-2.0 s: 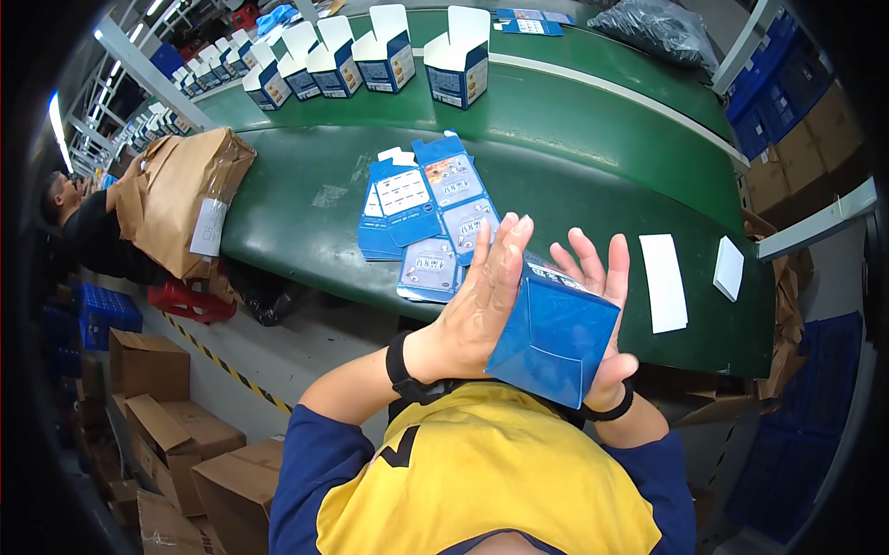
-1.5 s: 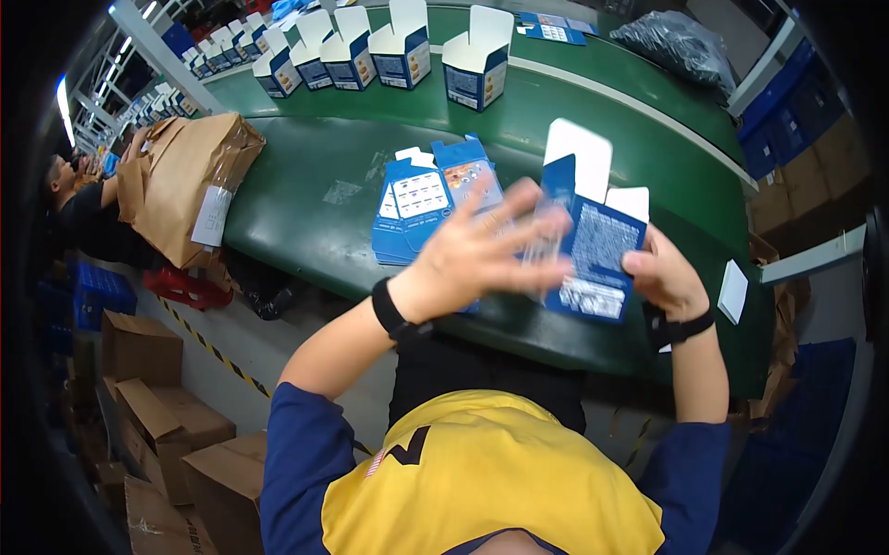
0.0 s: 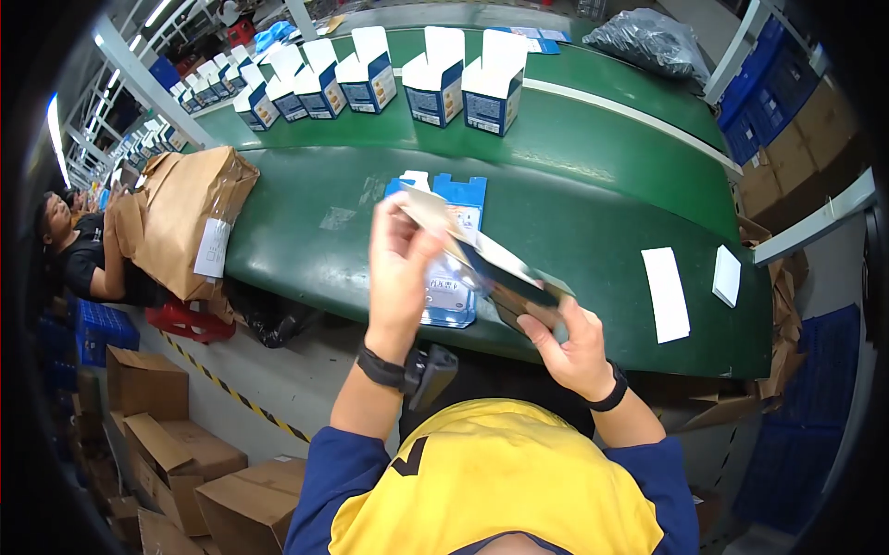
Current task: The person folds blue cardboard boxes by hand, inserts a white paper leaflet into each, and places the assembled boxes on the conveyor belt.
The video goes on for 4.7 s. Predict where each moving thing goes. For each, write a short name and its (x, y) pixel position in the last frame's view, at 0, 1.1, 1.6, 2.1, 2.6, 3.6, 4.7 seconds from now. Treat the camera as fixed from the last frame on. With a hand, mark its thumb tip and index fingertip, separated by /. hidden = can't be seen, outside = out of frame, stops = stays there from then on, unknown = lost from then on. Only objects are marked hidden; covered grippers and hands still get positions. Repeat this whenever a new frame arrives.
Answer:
blue cardboard box: (486, 271) (614, 345) (604, 350) (599, 359) (642, 371) (560, 108) (565, 107)
blue cardboard box: (447, 236) (447, 236) (447, 236) (447, 236) (447, 236) (447, 236) (493, 262)
left hand: (441, 226)/(425, 195) (559, 370)/(587, 349) (563, 367)/(581, 333) (565, 375)/(599, 329) (590, 378)/(612, 315) (469, 273)/(449, 209) (466, 253)/(427, 212)
right hand: (514, 330)/(528, 282) (625, 334)/(644, 254) (594, 386)/(597, 336) (577, 349)/(588, 294) (673, 360)/(643, 261) (557, 142)/(604, 80) (493, 266)/(493, 240)

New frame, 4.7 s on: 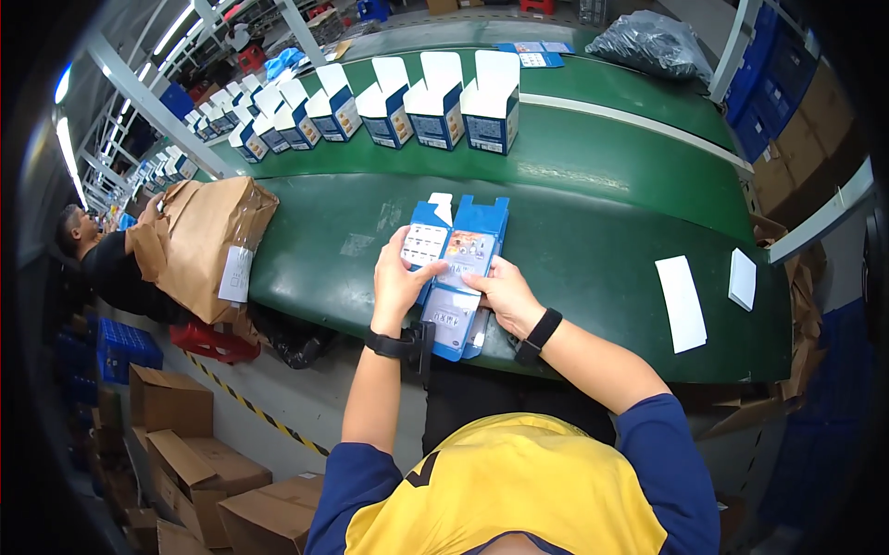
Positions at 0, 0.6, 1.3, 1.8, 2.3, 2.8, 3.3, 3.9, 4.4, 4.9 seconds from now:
blue cardboard box: (456, 271) (615, 296) (656, 323) (646, 331) (647, 345) (650, 351) (688, 343) (687, 321) (533, 143) (540, 137)
left hand: (441, 266)/(404, 230) (543, 332)/(541, 270) (567, 360)/(583, 313) (584, 371)/(603, 339) (587, 378)/(613, 332) (607, 406)/(633, 320) (626, 396)/(597, 272) (621, 364)/(632, 312) (486, 304)/(467, 243) (507, 321)/(480, 270)
right hand: (463, 276)/(466, 251) (556, 361)/(618, 237) (603, 381)/(632, 280) (612, 344)/(634, 277) (600, 359)/(611, 296) (610, 363)/(613, 296) (724, 372)/(676, 252) (730, 299)/(667, 223) (567, 155)/(595, 99) (535, 141)/(551, 120)

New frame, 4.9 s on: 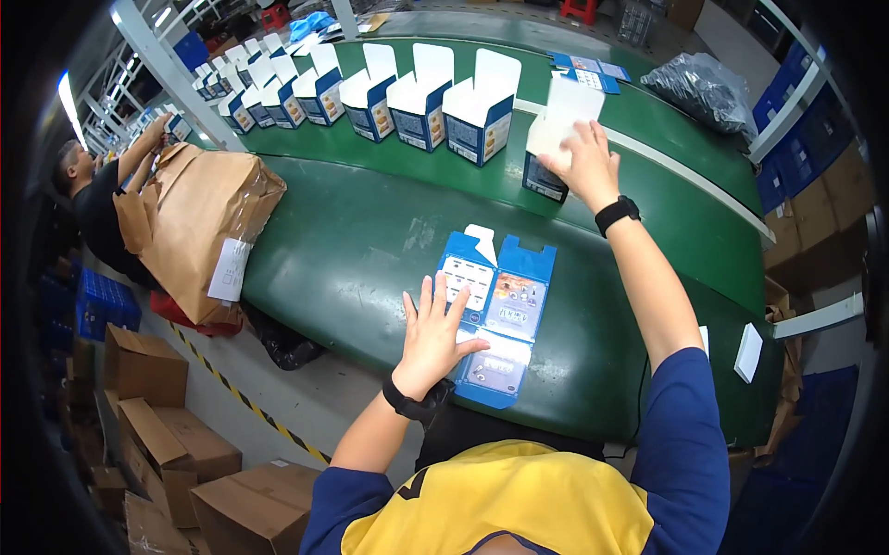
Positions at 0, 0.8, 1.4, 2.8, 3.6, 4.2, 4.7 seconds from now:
blue cardboard box: (556, 155) (559, 149) (579, 155) stops
blue cardboard box: (500, 308) (500, 308) (500, 308) (700, 403) (710, 436) (712, 450) (687, 444)
right hand: (549, 157)/(570, 138) (548, 172)/(548, 145) (578, 267)/(585, 250) (651, 437)/(701, 314) (717, 448)/(729, 361) (682, 475)/(711, 427) (672, 440)/(686, 390)

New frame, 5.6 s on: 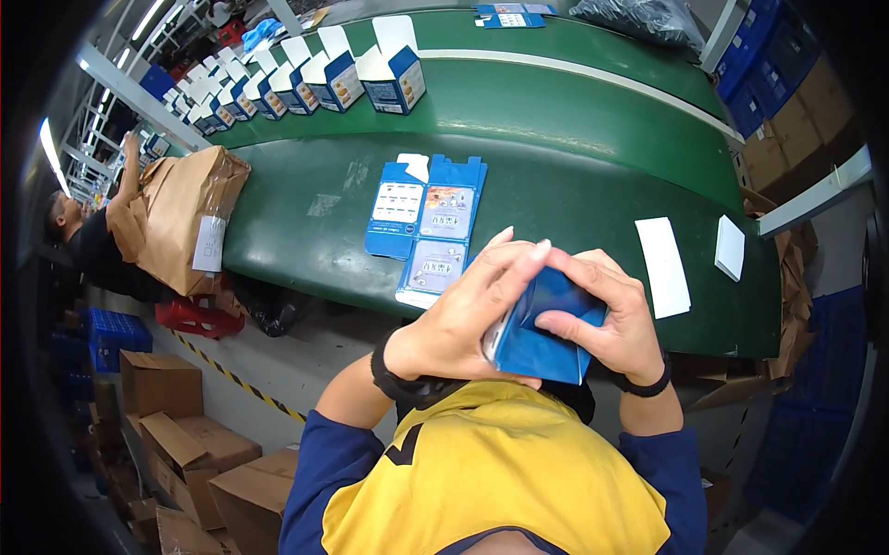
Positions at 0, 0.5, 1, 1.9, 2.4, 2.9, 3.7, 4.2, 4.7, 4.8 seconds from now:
blue cardboard box: (545, 325) (569, 331) (579, 329) (562, 274) (466, 193) (478, 81) stops
blue cardboard box: (429, 223) (429, 223) (429, 223) (429, 223) (429, 223) (429, 223) (493, 249) (597, 276) (603, 299) (608, 301)
left hand: (531, 395)/(544, 246) (557, 401)/(574, 256) (575, 390)/(545, 253) (548, 317)/(549, 263) (448, 225)/(478, 230) (447, 246)/(413, 189) (469, 212)/(449, 186) (576, 377)/(589, 250) (560, 323)/(596, 295) (572, 333)/(606, 318)
right hand: (544, 328)/(543, 260) (657, 284)/(607, 216) (667, 244)/(614, 201) (674, 223)/(615, 166) (496, 212)/(471, 159) (496, 128)/(541, 83) (523, 296)/(518, 255) (569, 324)/(649, 212) (606, 332)/(641, 248) (631, 324)/(648, 232)

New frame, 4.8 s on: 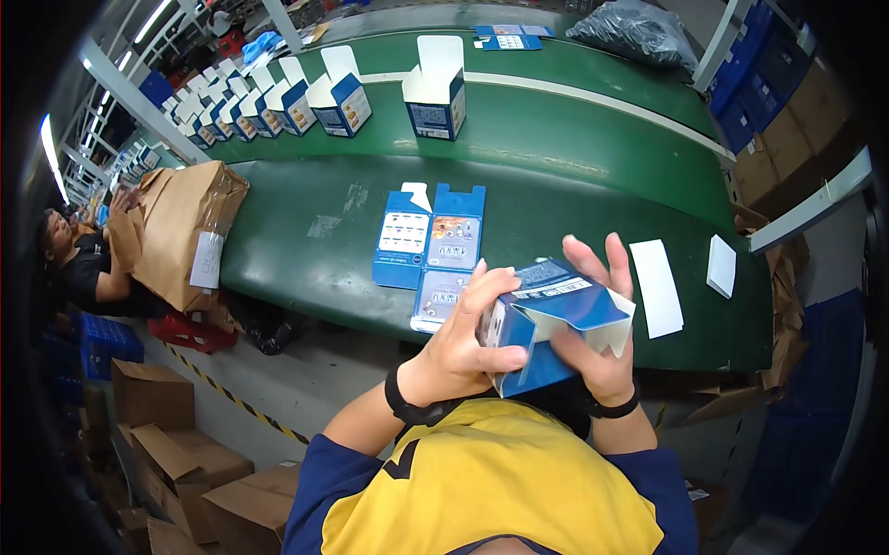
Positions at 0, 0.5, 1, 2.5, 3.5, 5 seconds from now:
blue cardboard box: (553, 322) (547, 339) (538, 338) (580, 331) (587, 301) (459, 101)
blue cardboard box: (435, 251) (435, 251) (435, 251) (435, 251) (435, 251) (456, 242)
left hand: (515, 355)/(535, 339) (530, 366)/(537, 332) (535, 364)/(567, 327) (554, 341)/(573, 310) (568, 356)/(595, 359) (394, 214)/(375, 196)
right hand: (565, 346)/(595, 246) (562, 375)/(565, 324) (540, 343)/(544, 284) (627, 322)/(623, 255) (676, 268)/(618, 228) (484, 278)/(505, 212)

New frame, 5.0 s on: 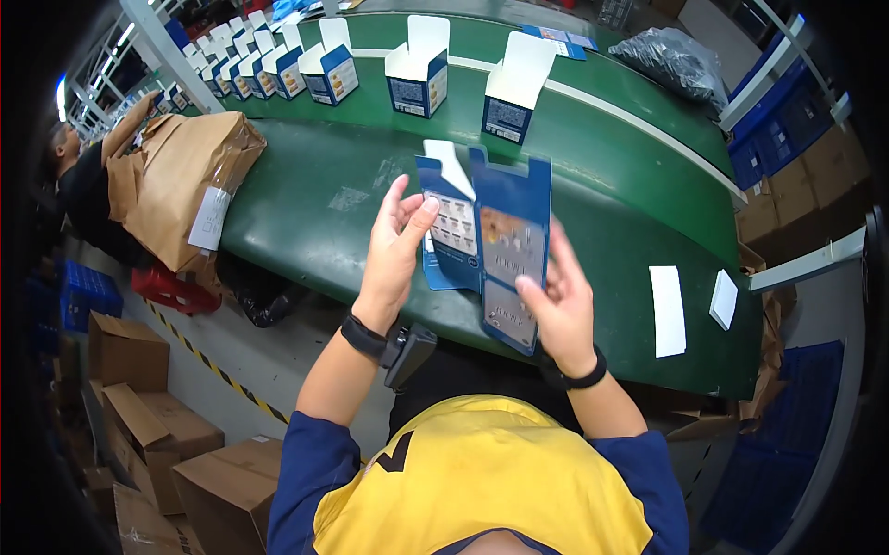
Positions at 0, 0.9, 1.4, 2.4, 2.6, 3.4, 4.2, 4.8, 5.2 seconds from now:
blue cardboard box: (493, 243) (616, 351) (626, 348) (603, 361) (609, 365) (644, 370) (611, 274) (577, 118) (577, 118)
blue cardboard box: (447, 271) (447, 271) (447, 271) (447, 271) (447, 271) (447, 271) (447, 271) (447, 271) (546, 263)
left hand: (435, 204)/(407, 179) (549, 336)/(586, 297) (580, 369)/(614, 349) (577, 391)/(619, 334) (580, 403)/(618, 324) (602, 362)/(618, 327) (545, 289)/(588, 267) (500, 280)/(466, 216) (510, 250)/(477, 213)
right hand: (517, 284)/(545, 221) (606, 450)/(660, 274) (650, 362)/(677, 279) (589, 354)/(603, 305) (591, 354)/(603, 305) (701, 411)/(677, 282) (636, 296)/(602, 246) (581, 182)/(618, 160) (556, 282)/(554, 256)

